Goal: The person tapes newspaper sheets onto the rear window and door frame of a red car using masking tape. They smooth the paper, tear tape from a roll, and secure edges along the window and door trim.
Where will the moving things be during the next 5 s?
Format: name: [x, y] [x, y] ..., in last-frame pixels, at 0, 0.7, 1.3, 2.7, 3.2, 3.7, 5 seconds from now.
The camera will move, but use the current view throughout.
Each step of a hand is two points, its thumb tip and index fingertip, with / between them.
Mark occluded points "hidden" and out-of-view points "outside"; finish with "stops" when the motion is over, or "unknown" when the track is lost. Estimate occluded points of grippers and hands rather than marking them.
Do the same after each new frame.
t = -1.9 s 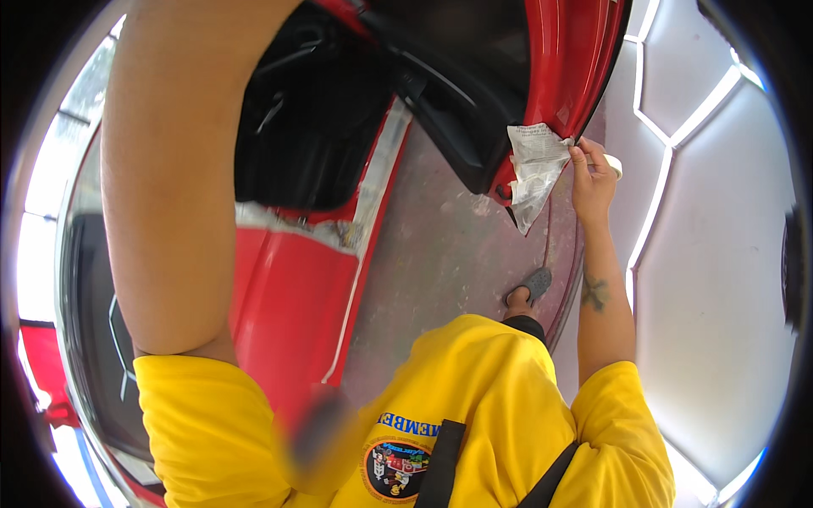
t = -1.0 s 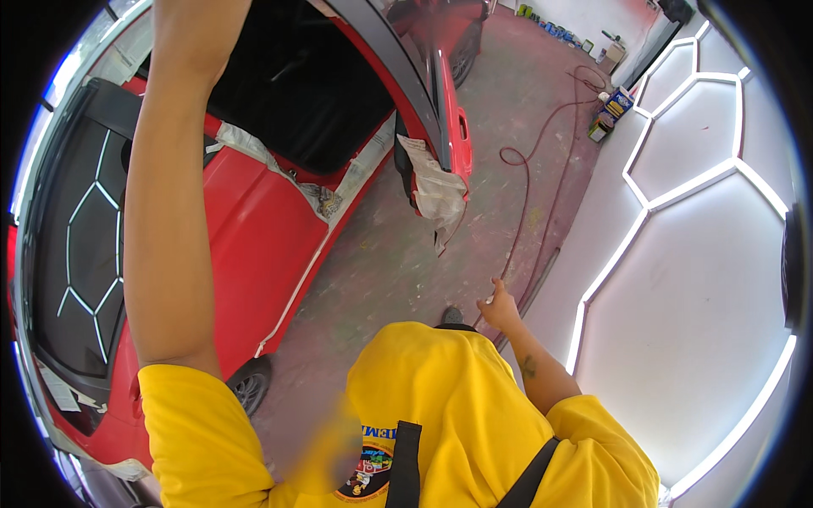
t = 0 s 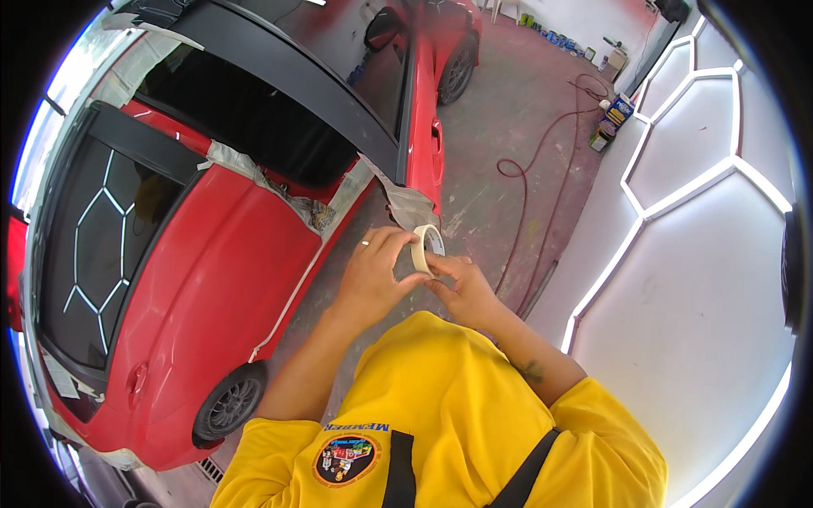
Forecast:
roll of cream masking tape: [428, 250] [396, 302] [449, 256] [444, 173] [443, 171] [435, 152] [441, 171]
short strip of masking tape: hidden hidden [427, 264] [403, 187] [400, 185] [400, 183] [400, 176]
left hand: [420, 278]/[413, 238] [377, 305]/[373, 300] [395, 273]/[389, 276] [388, 202]/[377, 203] [384, 200]/[374, 203] [382, 197]/[369, 195] [382, 198]/[380, 197]
right hand: [429, 286]/[416, 257] [402, 333]/[395, 319] [448, 243]/[446, 228] [411, 186]/[408, 182] [411, 185]/[406, 182] [404, 178]/[400, 174] [401, 195]/[399, 186]

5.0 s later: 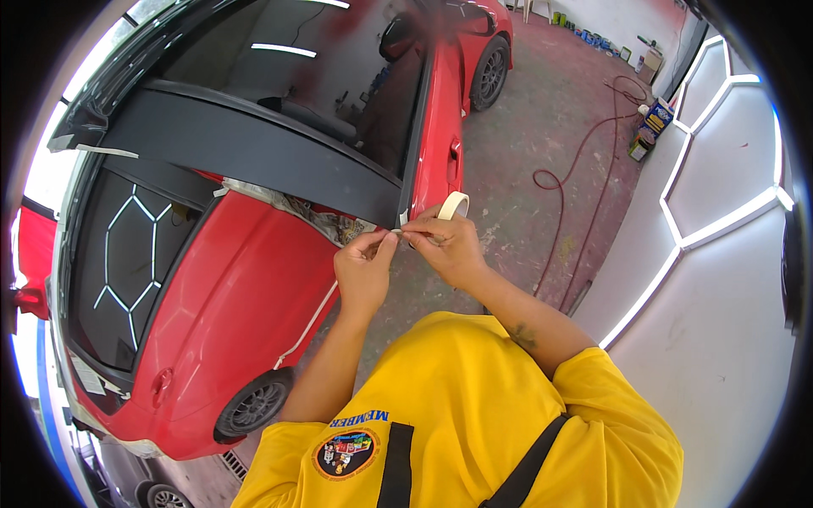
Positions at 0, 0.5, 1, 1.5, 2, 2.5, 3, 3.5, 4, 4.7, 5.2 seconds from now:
roll of cream masking tape: [453, 210] [442, 182] [460, 191] [507, 169] [486, 149] [471, 172] [437, 154] [382, 164] [339, 158] [326, 148] [328, 144]
red car front door: [394, 121] [394, 121] [404, 131] [409, 141] [416, 125] [403, 132] [386, 98] [335, 101] [307, 110] stops
short strip of masking tape: [400, 227] [398, 228] [442, 204] [220, 192] stops
left hand: [391, 238]/[391, 234] [374, 244]/[375, 228] [316, 278]/[312, 258] [250, 339]/[251, 332] [250, 315]/[250, 311] [268, 179]/[253, 194] [231, 161]/[237, 198] [184, 170]/[190, 200] [200, 193]/[197, 201] [387, 385]/[388, 392] [396, 365]/[399, 370]
right hand: [410, 237]/[407, 227] [418, 222]/[401, 212] [440, 222]/[413, 211] [474, 191]/[458, 167] [460, 191]/[452, 159] [452, 210]/[445, 181] [417, 198]/[421, 173] [357, 199]/[370, 180] [320, 185]/[328, 171] [311, 177]/[318, 161] [316, 170]/[324, 156]

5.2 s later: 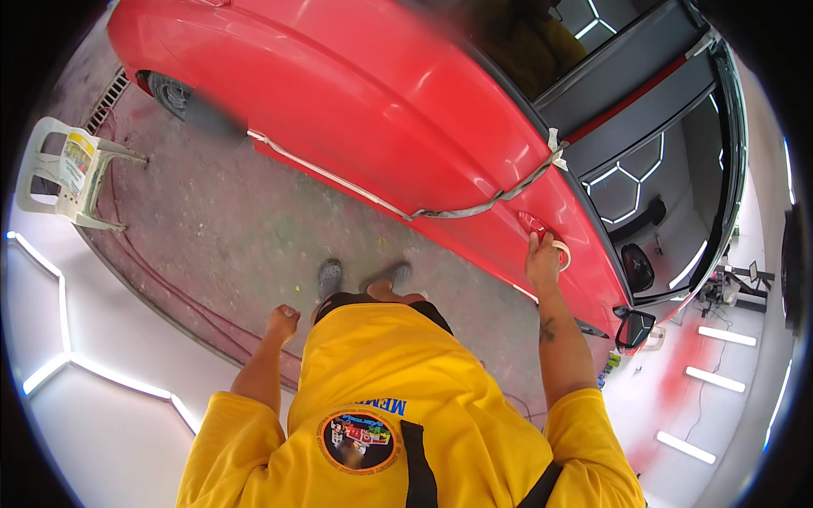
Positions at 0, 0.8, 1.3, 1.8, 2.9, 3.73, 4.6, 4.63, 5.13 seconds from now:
roll of cream masking tape: [558, 255] [557, 259] [548, 251] [540, 249] [379, 408] [349, 419] [407, 438] [405, 439] [456, 435]
red car front door: [597, 235] [597, 240] [586, 219] [591, 226] [573, 203] stops
left hand: [299, 314]/[292, 314] [301, 302]/[296, 303] [386, 138]/[381, 127] [687, 137]/[714, 105] [548, 145]/[561, 100] [275, 309]/[275, 295] [402, 277]/[397, 268] [412, 277]/[406, 268] [435, 278]/[428, 272]
right hand: [532, 236]/[544, 240] [530, 237]/[540, 242] [511, 243]/[536, 235] [511, 240]/[531, 232] [370, 388]/[379, 387] [343, 412]/[342, 408] [409, 419]/[405, 417] [409, 419]/[404, 418] [417, 417]/[413, 413]

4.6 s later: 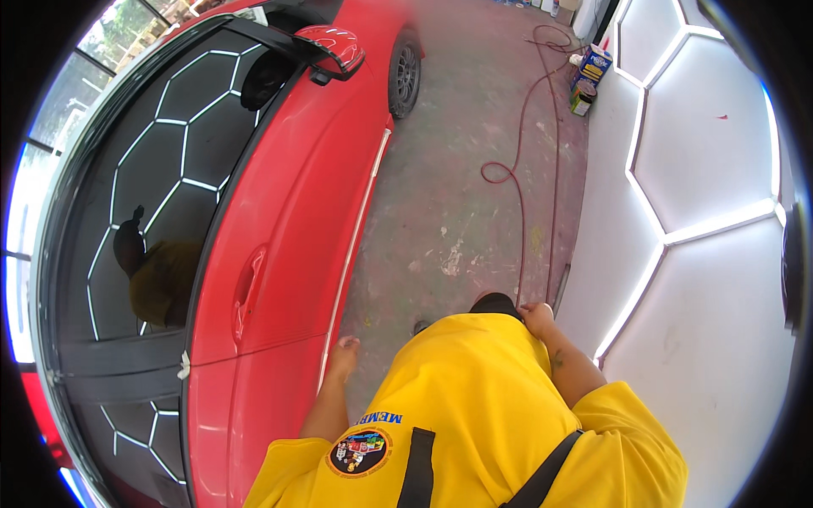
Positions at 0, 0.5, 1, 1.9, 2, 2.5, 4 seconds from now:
roll of cream masking tape: [546, 311] [554, 227] [553, 162] [505, 81] [490, 66] [503, 70] outside
left hand: [359, 343]/[356, 342] [355, 319]/[355, 321] [395, 261]/[392, 266] [454, 203]/[454, 213] [501, 211]/[503, 222] [522, 128]/[520, 141] [590, 158]/[586, 162]
right hand: [518, 311]/[521, 311] [539, 268]/[537, 270] [540, 146]/[547, 139] [508, 82]/[508, 80] [493, 68]/[491, 67] [499, 68]/[498, 67] outside

